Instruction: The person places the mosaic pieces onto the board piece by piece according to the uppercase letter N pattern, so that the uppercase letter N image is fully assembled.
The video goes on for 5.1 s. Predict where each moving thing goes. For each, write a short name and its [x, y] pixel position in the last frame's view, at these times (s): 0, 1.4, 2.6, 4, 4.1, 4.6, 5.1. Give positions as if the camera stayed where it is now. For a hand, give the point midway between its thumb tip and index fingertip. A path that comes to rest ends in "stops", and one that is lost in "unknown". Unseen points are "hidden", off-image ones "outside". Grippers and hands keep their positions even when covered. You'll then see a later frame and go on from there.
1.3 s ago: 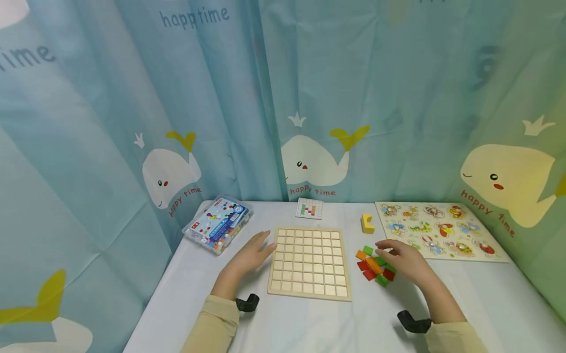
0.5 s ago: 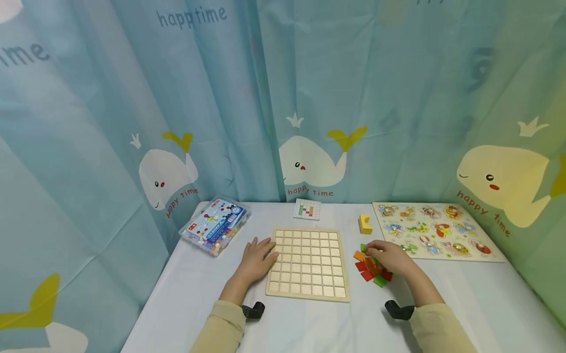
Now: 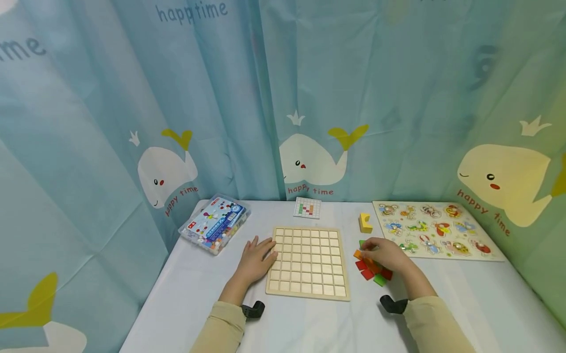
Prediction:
orange square tile: [358, 254] [356, 250] [326, 243] [314, 249] stops
right hand: [371, 253] [368, 252] [337, 242] [325, 249] [326, 249] [326, 249] [334, 244]

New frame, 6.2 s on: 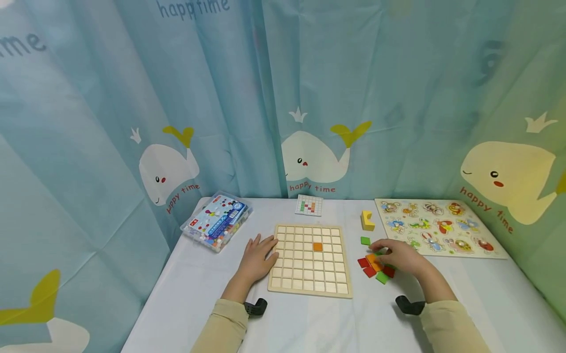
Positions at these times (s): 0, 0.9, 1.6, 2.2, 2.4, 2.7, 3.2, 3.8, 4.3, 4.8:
orange square tile: [371, 258] [371, 257] [371, 256] [372, 253] [371, 252] [369, 250] [354, 245] [336, 246] [327, 249] [320, 254]
right hand: [383, 255] [381, 256] [382, 255] [384, 251] [384, 249] [382, 246] [366, 241] [348, 241] [339, 244] [333, 249]

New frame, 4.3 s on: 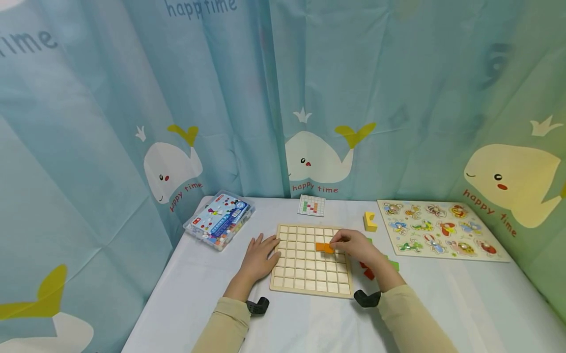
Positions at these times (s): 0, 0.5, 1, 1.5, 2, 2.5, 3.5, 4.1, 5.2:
orange square tile: [329, 249] [323, 254] stops
right hand: [342, 245] [335, 250] [333, 252] [333, 252] [333, 254] [334, 252] [379, 253] [388, 263] [386, 266]

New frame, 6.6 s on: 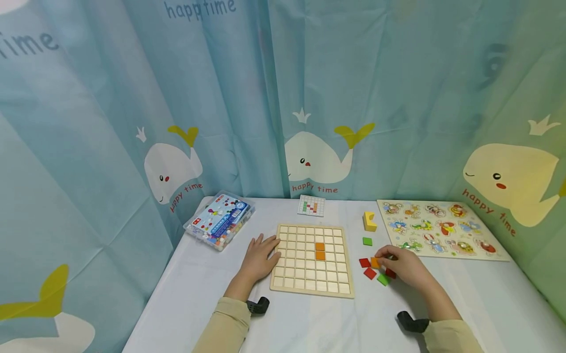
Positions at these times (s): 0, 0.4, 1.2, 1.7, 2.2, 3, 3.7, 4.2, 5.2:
orange square tile: [376, 263] [363, 255] [336, 255] [324, 260] [322, 264] stops
right hand: [387, 260] [375, 252] [348, 251] [338, 256] [334, 260] [333, 263] [334, 265] [334, 263] [390, 261]

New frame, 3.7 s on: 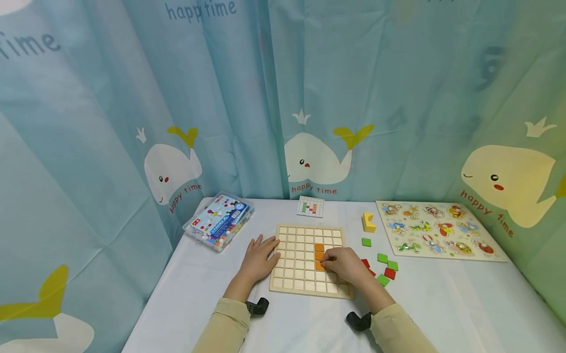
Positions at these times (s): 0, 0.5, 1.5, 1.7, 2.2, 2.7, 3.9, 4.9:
right hand: [333, 265] [333, 264] [389, 261] [396, 265] [399, 271] [398, 275] stops

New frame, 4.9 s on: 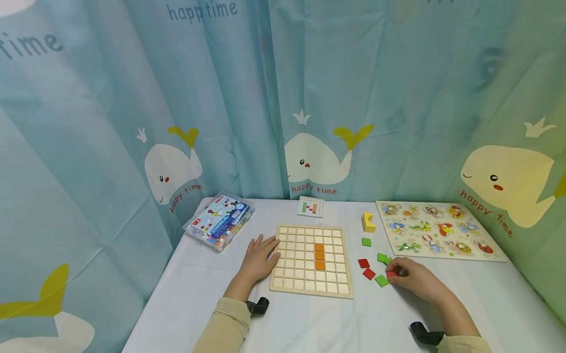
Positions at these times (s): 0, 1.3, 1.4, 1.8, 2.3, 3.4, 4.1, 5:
red square tile: [391, 276] [376, 266] [370, 264] [343, 264] [328, 267] [321, 276] stops
right hand: [397, 277] [383, 261] [377, 260] [354, 260] [337, 263] [332, 272] [331, 274] [339, 267]

